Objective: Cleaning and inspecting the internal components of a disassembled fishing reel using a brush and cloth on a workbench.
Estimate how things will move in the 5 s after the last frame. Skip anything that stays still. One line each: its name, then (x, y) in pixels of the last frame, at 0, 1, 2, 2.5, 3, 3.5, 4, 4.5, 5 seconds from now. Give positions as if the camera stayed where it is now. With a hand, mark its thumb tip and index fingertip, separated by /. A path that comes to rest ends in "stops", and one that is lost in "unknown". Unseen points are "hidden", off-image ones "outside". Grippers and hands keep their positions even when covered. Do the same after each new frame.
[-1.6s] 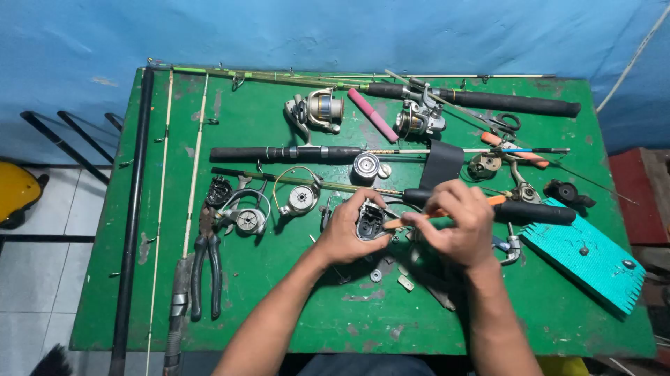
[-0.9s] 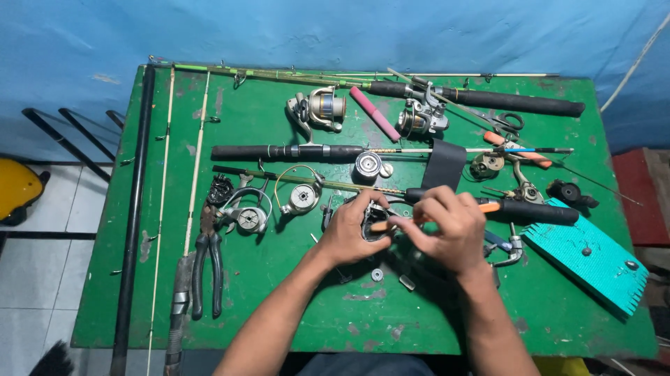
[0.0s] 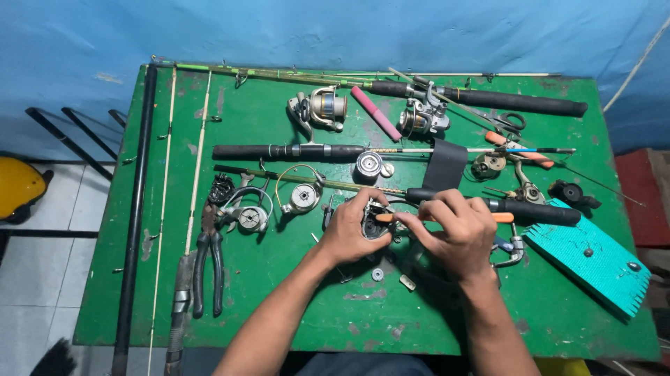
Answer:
open silver fishing reel body: (375, 221) (387, 216) (368, 209) stops
orange toothbrush: (444, 217) (446, 189) (426, 208) (433, 215) (451, 211) (433, 222) (425, 216) (444, 224) (453, 214)
dirty grey cloth: (425, 263) (439, 262) (430, 266) (423, 263) (441, 277) (423, 270) (418, 267) (432, 272) (439, 274)
left hand: (392, 238)/(386, 203) (397, 246)/(387, 197) (387, 225)/(374, 188) (382, 220)/(370, 188) (379, 218)/(368, 185) (381, 223)/(374, 194) (384, 223)/(374, 191) (380, 224)/(380, 197) (380, 216)/(377, 189)
right hand: (400, 211)/(424, 220) (437, 192)/(438, 175) (405, 209)/(410, 205) (402, 208)/(409, 215) (426, 200)/(428, 206) (403, 212)/(413, 225) (395, 209)/(401, 215) (416, 215)/(427, 230) (421, 202)/(427, 208)

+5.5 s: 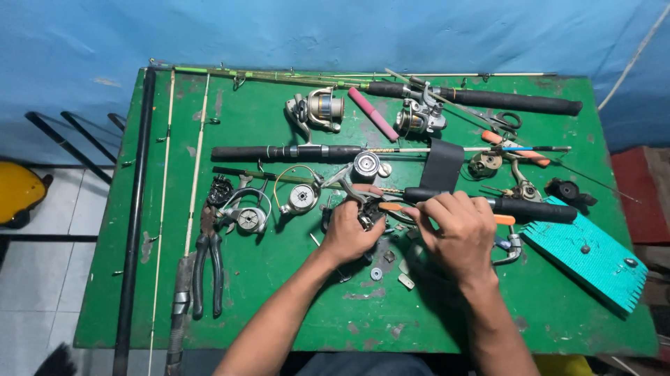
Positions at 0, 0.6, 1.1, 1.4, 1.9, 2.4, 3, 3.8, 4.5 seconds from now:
open silver fishing reel body: (367, 210) (372, 216) (377, 224) (370, 213) (372, 215) (377, 218) (375, 215) (377, 219) (369, 199)
orange toothbrush: (446, 213) (430, 214) (419, 218) (449, 209) (441, 210) (437, 206) (429, 201) (423, 204) (424, 204)
dirty grey cloth: (431, 267) (421, 267) (415, 267) (439, 275) (437, 273) (432, 269) (434, 274) (424, 263) (422, 262)
left hand: (381, 219)/(377, 194) (387, 230)/(387, 203) (395, 241)/(391, 217) (387, 229)/(382, 200) (389, 229)/(386, 202) (390, 232)/(386, 200) (400, 230)/(383, 214) (402, 232)/(383, 220) (382, 217)/(379, 189)
right hand: (412, 205)/(420, 211) (400, 208)/(406, 215) (391, 213)/(398, 219) (418, 205)/(427, 209) (409, 206)/(418, 211) (414, 201)/(418, 204) (416, 204)/(410, 199) (405, 220)/(400, 204) (407, 203)/(397, 196)

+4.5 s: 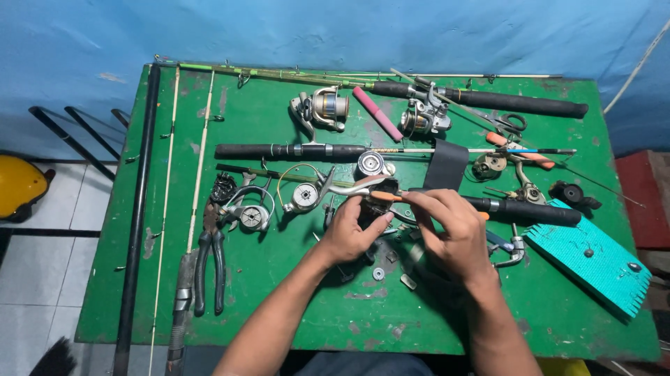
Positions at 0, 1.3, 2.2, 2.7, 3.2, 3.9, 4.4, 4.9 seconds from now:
open silver fishing reel body: (374, 198) (367, 210) (369, 210) (370, 210) (369, 211) (373, 211) (373, 210) (370, 202)
orange toothbrush: (429, 205) (440, 208) (444, 213) (453, 210) (452, 208) (459, 204) (455, 209) (464, 201)
dirty grey cloth: (427, 263) (442, 275) (438, 274) (437, 273) (441, 274) (444, 278) (444, 277) (450, 280)
left hand: (387, 217)/(383, 189) (394, 221)/(382, 180) (393, 221)/(382, 179) (390, 221)/(383, 179) (392, 221)/(387, 178) (398, 223)/(392, 177) (396, 226)/(393, 182) (394, 216)/(386, 173)
right hand: (413, 203)/(403, 197) (423, 208)/(412, 203) (425, 214)/(412, 207) (435, 206)/(414, 201) (434, 203)/(414, 205) (438, 199)/(426, 200) (434, 213)/(424, 208) (445, 200)/(437, 193)

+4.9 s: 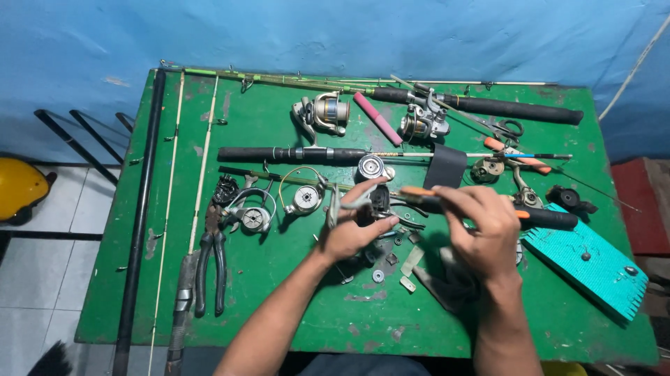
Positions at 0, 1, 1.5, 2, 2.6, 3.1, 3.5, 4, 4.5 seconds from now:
open silver fishing reel body: (372, 203) (387, 216) (380, 218) (359, 194) (380, 212) stops
orange toothbrush: (464, 203) (465, 214) (454, 208) (454, 209) (451, 209) (463, 209) (455, 213) (440, 212) (461, 207)
dirty grey cloth: (450, 280) (449, 279) (446, 278) (439, 268) (439, 271) (442, 274) (436, 270) (430, 268) (443, 279)
left hand: (396, 217)/(388, 175) (404, 237)/(410, 206) (396, 238)/(374, 235) (383, 216)/(378, 169) (397, 235)/(403, 196) (400, 236)/(405, 198) (406, 229)/(400, 186) (409, 233)/(404, 225) (389, 231)/(377, 228)
right hand: (446, 202)/(438, 195) (432, 212)/(435, 217) (419, 211)/(422, 211) (421, 205)/(425, 208) (414, 210)/(424, 209) (414, 203)/(434, 210) (413, 208)/(434, 216) (402, 217)/(424, 213) (417, 204)/(439, 206)

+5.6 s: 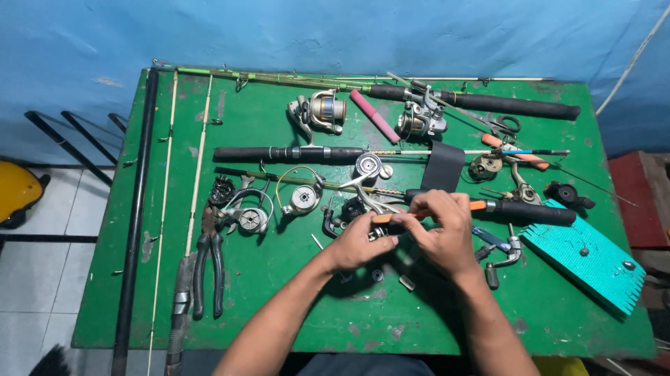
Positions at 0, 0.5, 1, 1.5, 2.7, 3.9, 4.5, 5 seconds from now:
open silver fishing reel body: (377, 222) (382, 218) (380, 219) (380, 220) (373, 213) (364, 214) stops
orange toothbrush: (428, 212) (458, 204) (451, 206) (444, 206) (445, 211) (438, 204) stops
dirty grey cloth: (421, 266) (445, 275) (441, 274) (434, 271) (426, 264) (422, 261) (418, 256) (420, 256)
left hand: (395, 239)/(389, 227) (386, 237)/(379, 230) (394, 235)/(389, 226) (395, 234)/(385, 227) (400, 232)/(391, 186) (391, 222)/(369, 185) (387, 220)/(368, 183) (393, 225)/(373, 187)
right hand: (391, 216)/(409, 215) (416, 205)/(436, 208) (409, 209)/(429, 208) (403, 209)/(423, 208) (408, 207)/(425, 209) (419, 205)/(408, 198) stops

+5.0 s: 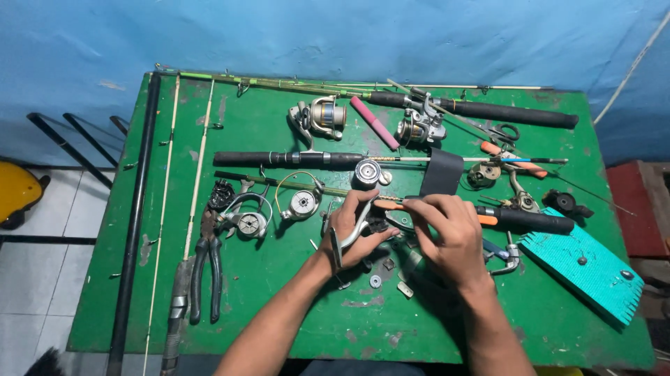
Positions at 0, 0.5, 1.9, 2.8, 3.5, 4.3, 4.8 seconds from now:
open silver fishing reel body: (365, 219) (367, 218) (363, 273) (342, 264) (381, 207) (380, 220) (374, 222)
orange toothbrush: (434, 212) (436, 215) (445, 237) (448, 252) (449, 188) (435, 214) (442, 208)
dirty grey cloth: (419, 263) (420, 264) (437, 314) (438, 324) (433, 261) (416, 277) (421, 267)
left hand: (392, 231)/(373, 194) (394, 233)/(378, 187) (396, 281)/(371, 245) (376, 270)/(338, 235) (410, 230)/(404, 173) (404, 242)/(405, 193) (399, 238)/(402, 195)
right hand: (415, 211)/(405, 204) (410, 215)/(409, 207) (418, 238)/(426, 230) (421, 253)/(426, 250) (423, 177)/(429, 193) (402, 213)/(421, 216) (407, 206)/(427, 209)

